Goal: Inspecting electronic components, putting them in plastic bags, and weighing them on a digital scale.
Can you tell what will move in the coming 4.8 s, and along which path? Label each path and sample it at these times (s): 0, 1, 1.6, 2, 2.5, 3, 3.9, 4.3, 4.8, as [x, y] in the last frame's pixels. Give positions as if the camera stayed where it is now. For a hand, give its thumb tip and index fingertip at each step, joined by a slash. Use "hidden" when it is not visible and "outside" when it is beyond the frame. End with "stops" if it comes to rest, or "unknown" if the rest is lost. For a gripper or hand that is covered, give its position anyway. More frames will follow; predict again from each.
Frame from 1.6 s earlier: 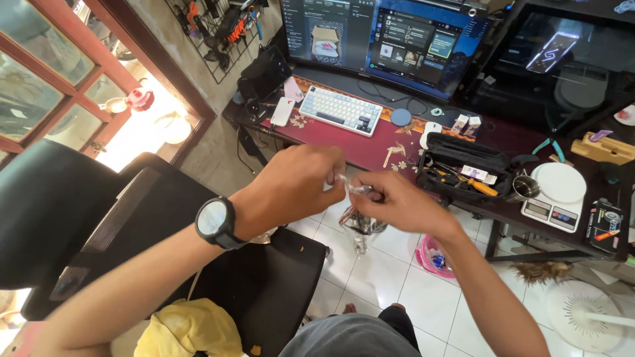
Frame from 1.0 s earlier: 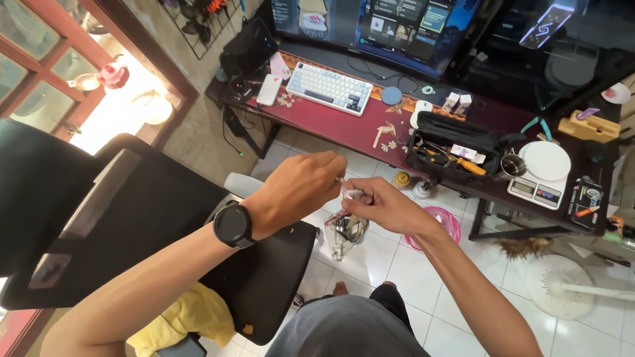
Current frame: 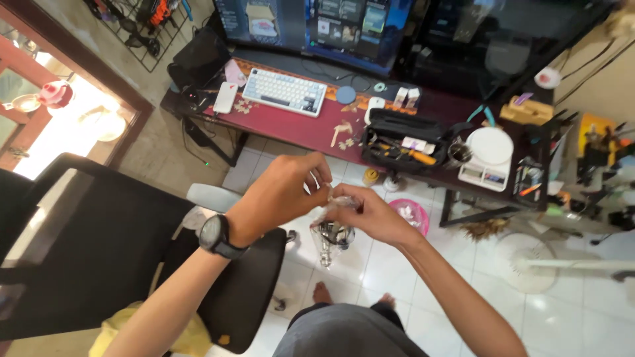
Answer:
clear plastic bag of components: [332, 231] [428, 186] [392, 143] [414, 158] [420, 152] [360, 136] [434, 105] [442, 103] [442, 103]
steel mug: [459, 154] [459, 154] [459, 154] [459, 154] [459, 154] [459, 154] [459, 154] [460, 153] [499, 143]
left hand: [334, 188]/[328, 177] [432, 197]/[426, 184] [384, 142]/[380, 140] [402, 149]/[409, 142] [427, 152]/[421, 142] [358, 129]/[358, 127] [439, 109]/[434, 112] [418, 183]/[417, 183] [452, 172]/[451, 168]
right hand: [329, 215]/[325, 208] [448, 197]/[448, 181] [403, 155]/[408, 143] [429, 158]/[430, 151] [435, 150]/[426, 149] [468, 158]/[462, 159] [524, 186]/[519, 184] [455, 168]/[473, 140] [488, 154]/[508, 130]

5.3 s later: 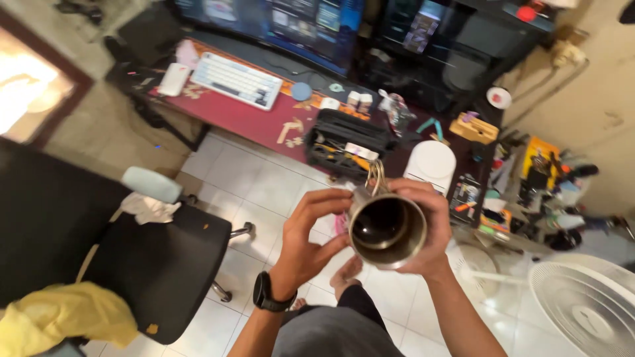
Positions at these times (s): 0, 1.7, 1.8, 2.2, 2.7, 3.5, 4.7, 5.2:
steel mug: [387, 230] hidden hidden hidden outside [387, 202] [387, 173] [387, 173]
white digital scale: [431, 168] [431, 168] [431, 168] [431, 168] [431, 168] [431, 168] [427, 166] [443, 164]

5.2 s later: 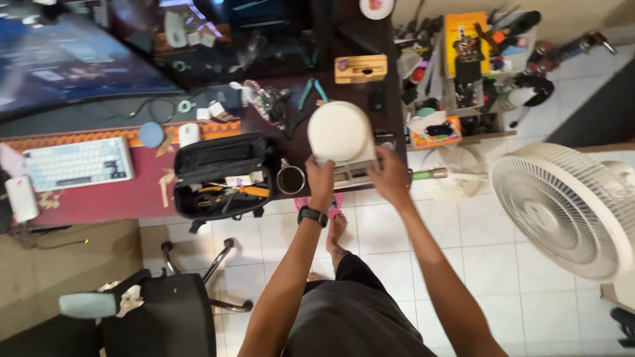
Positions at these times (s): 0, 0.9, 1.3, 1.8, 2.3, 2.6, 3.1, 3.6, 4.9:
white digital scale: [341, 143] [367, 291] [440, 355] outside outside outside outside outside [475, 75]
left hand: [328, 162]/[312, 157] [330, 300]/[334, 283] [403, 347]/[405, 329] outside outside outside outside outside [479, 110]/[471, 107]
right hand: [369, 165]/[375, 149] [398, 322]/[402, 307] outside outside outside outside outside outside [468, 38]/[462, 31]

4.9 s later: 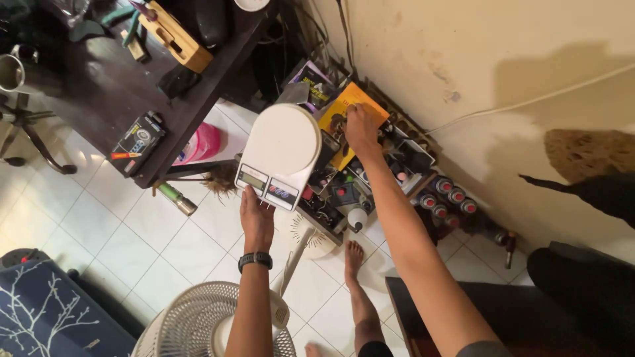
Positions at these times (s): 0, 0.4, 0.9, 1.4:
white digital scale: [280, 156] [322, 119] [361, 116] [354, 123]
small orange and metal part: hidden [386, 118] [394, 122] [387, 133]
left hand: [248, 189]/[256, 180] [304, 167]/[307, 158] [370, 155]/[364, 149] [363, 171]/[366, 173]
right hand: [348, 123]/[349, 112] [390, 112]/[385, 106] [399, 116]/[397, 111] [397, 130]/[394, 122]

